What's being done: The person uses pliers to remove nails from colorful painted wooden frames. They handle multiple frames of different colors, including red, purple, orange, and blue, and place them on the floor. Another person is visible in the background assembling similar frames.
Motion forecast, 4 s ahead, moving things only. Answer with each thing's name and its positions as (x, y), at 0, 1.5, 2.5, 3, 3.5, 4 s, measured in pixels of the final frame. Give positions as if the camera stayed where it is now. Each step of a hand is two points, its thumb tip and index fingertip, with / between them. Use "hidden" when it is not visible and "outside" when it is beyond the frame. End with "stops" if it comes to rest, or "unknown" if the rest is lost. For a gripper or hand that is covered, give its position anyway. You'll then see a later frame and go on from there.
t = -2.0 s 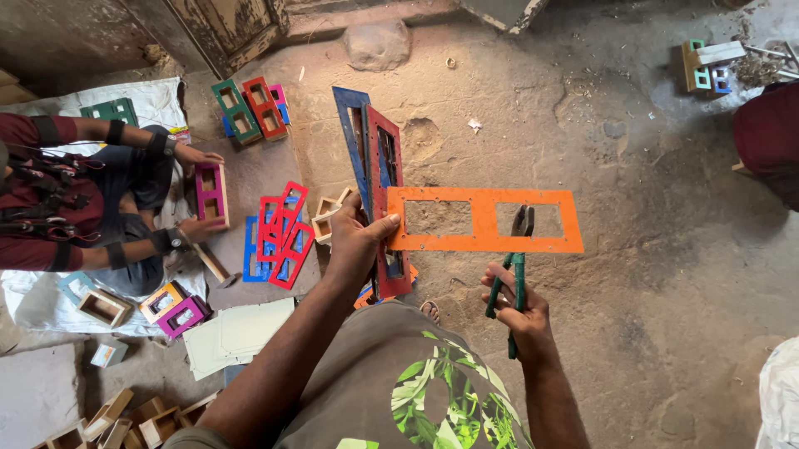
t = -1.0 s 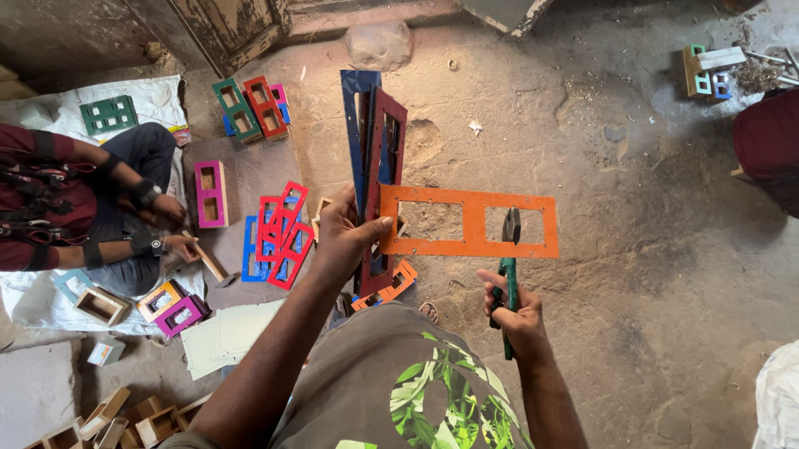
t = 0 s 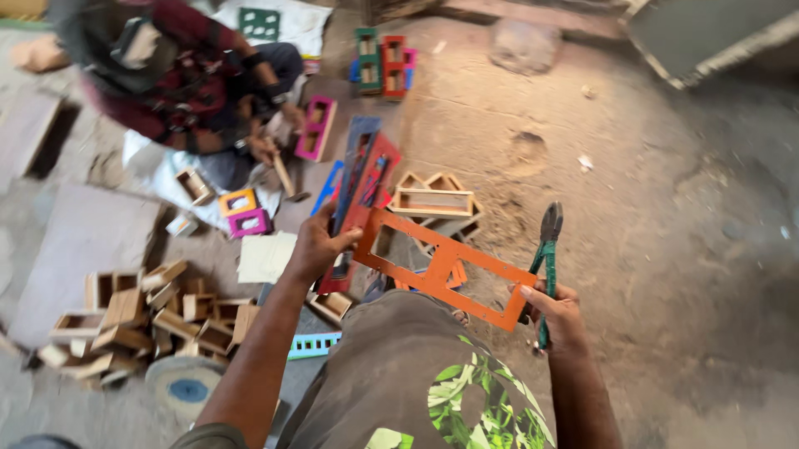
green-handled pliers: (547, 259) (467, 245) (615, 251) (594, 265) (589, 265) (556, 266)
orange two-window frame: (442, 268) hidden (363, 155) stops
red two-window frame: (362, 210) (383, 214) (544, 233) (560, 220) (498, 174) (522, 209)
maroon two-window frame: hidden hidden (446, 191) (476, 195) (413, 159) (441, 174)
stack of mostly blue frames: (350, 200) (344, 195) (451, 188) (472, 188) (393, 145) (424, 162)
left hand: (358, 234)/(350, 205) (356, 243)/(359, 227) (440, 202)/(442, 201) (478, 219)/(475, 211) (415, 176)/(410, 163) (436, 189)/(435, 176)
right hand: (528, 290)/(532, 290) (465, 287)/(451, 260) (591, 247)/(583, 240) (598, 248)/(586, 240) (562, 306)/(562, 261) (534, 306)/(532, 272)

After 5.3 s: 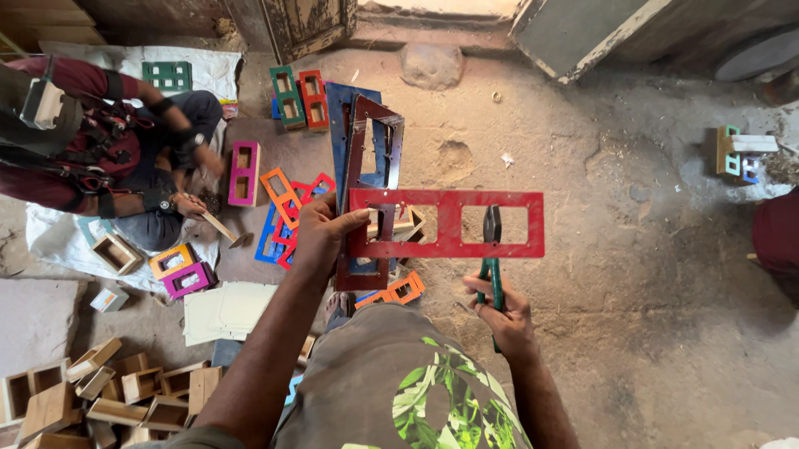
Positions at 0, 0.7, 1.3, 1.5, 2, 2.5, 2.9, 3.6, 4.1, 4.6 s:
green-handled pliers: (491, 264) (490, 275) (480, 290) (461, 281) (469, 284) (471, 281) (476, 273) (580, 258) (501, 248) (494, 248)
red two-window frame: (448, 223) (426, 237) (475, 219) (497, 230) (504, 245) (502, 245) (506, 240) (543, 264) (479, 272) (463, 264)
maroon two-window frame: (370, 193) (352, 215) (397, 214) (420, 222) (427, 228) (427, 226) (423, 232) (392, 220) (445, 242) (453, 246)
stack of mostly blue frames: (356, 181) (347, 203) (389, 206) (410, 213) (419, 217) (419, 215) (416, 222) (390, 220) (436, 232) (444, 236)
left hand: (367, 212)/(364, 197) (344, 220)/(347, 211) (394, 221)/(395, 215) (418, 230)/(419, 225) (432, 236)/(432, 228) (430, 236)/(432, 227) (422, 234)/(423, 231) (396, 242)/(395, 237) (426, 260)/(431, 258) (420, 247)/(440, 254)
right hand: (479, 306)/(468, 284) (495, 308)/(483, 289) (477, 331)/(465, 296) (471, 337)/(452, 298) (473, 331)/(456, 295) (471, 327)/(453, 301) (488, 310)/(477, 299) (549, 273)/(552, 264) (486, 249)/(476, 251) (477, 247)/(469, 243)

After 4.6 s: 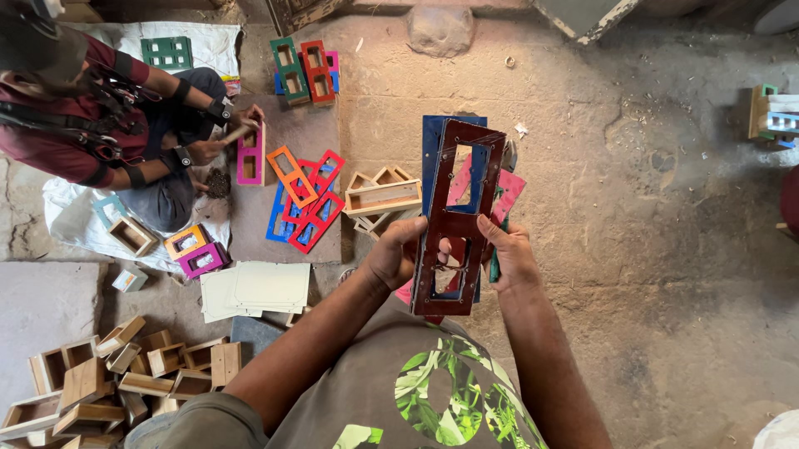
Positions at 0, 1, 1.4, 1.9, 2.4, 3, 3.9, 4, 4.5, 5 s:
green-handled pliers: (501, 218) (496, 210) (502, 207) (495, 224) (491, 214) (533, 260) (519, 252) (519, 252) (522, 249) (552, 255)
red two-window frame: (468, 237) (470, 237) (470, 228) (483, 271) (467, 265) (459, 187) (487, 199) (487, 198) (491, 198) (510, 208)
maroon two-window frame: (457, 218) (452, 229) (432, 222) (434, 162) (431, 190) (385, 222) (402, 218) (402, 218) (401, 221) (415, 219)
stack of mostly blue frames: (447, 208) (440, 220) (421, 213) (432, 165) (427, 191) (380, 221) (397, 219) (397, 219) (396, 222) (409, 220)
left hand: (422, 220)/(444, 226) (413, 202)/(428, 203) (421, 190)/(427, 190) (437, 190)/(439, 188) (434, 214)/(434, 210) (382, 182)/(374, 171) (408, 187)/(410, 183) (408, 187)/(411, 183) (410, 190)/(412, 188) (421, 194)/(420, 190)
right hand: (482, 219)/(475, 215) (475, 219)/(470, 218) (481, 222)/(477, 218) (492, 246)/(486, 251) (481, 225)/(476, 229) (528, 298)/(516, 264) (506, 290)/(498, 261) (506, 289)/(496, 262) (500, 276)/(496, 262) (538, 287)/(532, 270)

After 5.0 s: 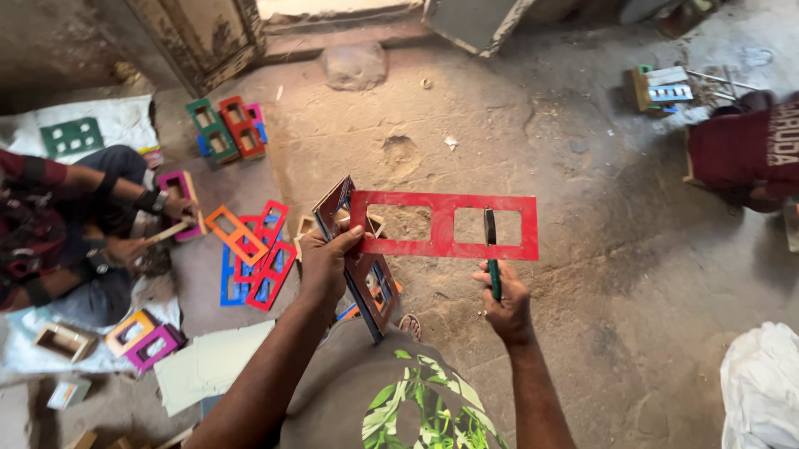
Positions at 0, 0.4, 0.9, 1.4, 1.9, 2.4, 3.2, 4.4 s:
green-handled pliers: (493, 259) (525, 259) (470, 285) (460, 281) (457, 282) (458, 280) (502, 262) (340, 282)
red two-window frame: (443, 226) (488, 227) (501, 244) (499, 249) (497, 248) (496, 247) (429, 266) (157, 302)
maroon two-window frame: (360, 256) (388, 265) (397, 265) (403, 267) (404, 267) (404, 266) (331, 228) (184, 416)
stack of mostly blue frames: (353, 258) (383, 266) (395, 266) (400, 268) (400, 268) (400, 267) (328, 235) (193, 420)
left hand: (359, 231)/(358, 227) (391, 236)/(389, 238) (412, 237)/(414, 238) (423, 244)/(427, 240) (422, 245)/(425, 237) (421, 243)/(424, 240) (348, 244)/(352, 232) (158, 387)/(163, 390)
right hand: (489, 292)/(479, 277) (518, 279)/(516, 270) (469, 332)/(452, 307) (457, 326)/(442, 300) (452, 324)/(439, 300) (451, 319)/(437, 304) (529, 267)/(482, 269) (328, 296)/(341, 302)

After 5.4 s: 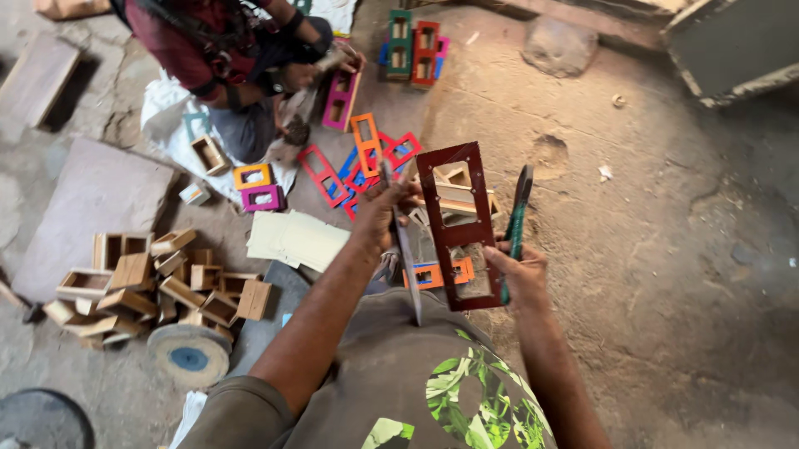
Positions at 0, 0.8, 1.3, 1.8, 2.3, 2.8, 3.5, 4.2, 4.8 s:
green-handled pliers: (514, 227) (674, 272) (524, 307) (527, 278) (526, 277) (541, 293) (568, 307) (569, 304) (578, 300)
maroon two-window frame: (459, 227) (476, 240) (553, 239) (575, 251) (574, 252) (574, 253) (553, 244) (557, 245) (544, 237)
stack of mostly blue frames: (401, 239) (394, 210) (453, 231) (471, 234) (473, 234) (471, 230) (457, 221) (458, 225) (451, 231)
left hand: (406, 177)/(412, 185) (424, 188)/(422, 190) (485, 197)/(482, 202) (515, 208)/(510, 220) (516, 209)/(512, 220) (509, 203)/(504, 215) (490, 193)/(490, 199) (492, 197)/(489, 205) (485, 187)/(485, 195)
right hand: (489, 253)/(494, 246) (623, 305)/(627, 272) (522, 352)/(510, 318) (509, 320)/(503, 282) (508, 317)/(501, 287) (528, 322)/(522, 285) (543, 340)/(542, 304) (537, 327)/(541, 307) (562, 330)/(572, 319)

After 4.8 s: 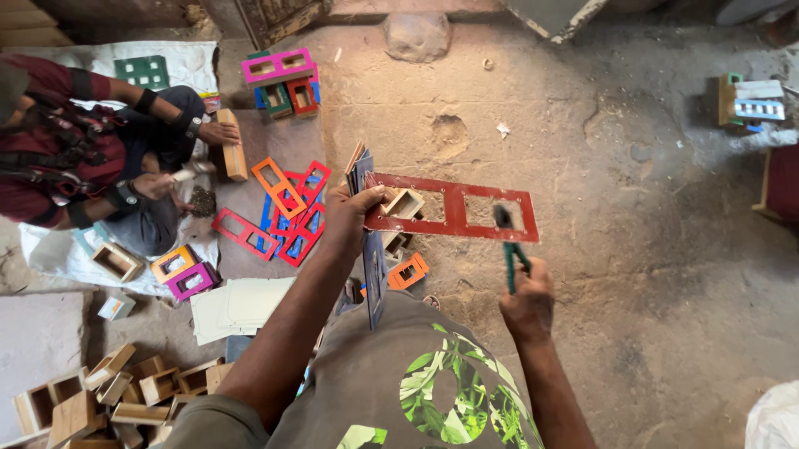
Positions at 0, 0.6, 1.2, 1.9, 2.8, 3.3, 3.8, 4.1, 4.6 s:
green-handled pliers: (511, 249) (562, 244) (500, 211) (534, 239) (501, 248) (500, 248) (507, 248) (516, 255) (462, 227)
maroon two-window frame: (453, 208) (469, 221) (449, 264) (411, 163) (456, 182) (464, 187) (455, 191) (454, 179) (501, 190)
stack of mostly blue frames: (370, 236) (375, 183) (408, 222) (343, 215) (376, 231) (382, 232) (380, 236) (382, 234) (415, 239)
left hand: (383, 184)/(387, 191) (392, 190)/(390, 203) (466, 247)/(455, 230) (340, 163)/(336, 159) (380, 180)/(380, 177) (389, 183)/(387, 178) (375, 174)/(379, 178) (374, 168)/(376, 173) (421, 179)/(428, 184)
right hand: (509, 282)/(513, 268) (539, 243)/(540, 238) (483, 245)/(482, 239) (525, 279)/(522, 231) (487, 286)/(482, 248) (485, 285)/(480, 250) (504, 279)/(490, 262) (507, 292)/(495, 270) (455, 269)/(447, 234)

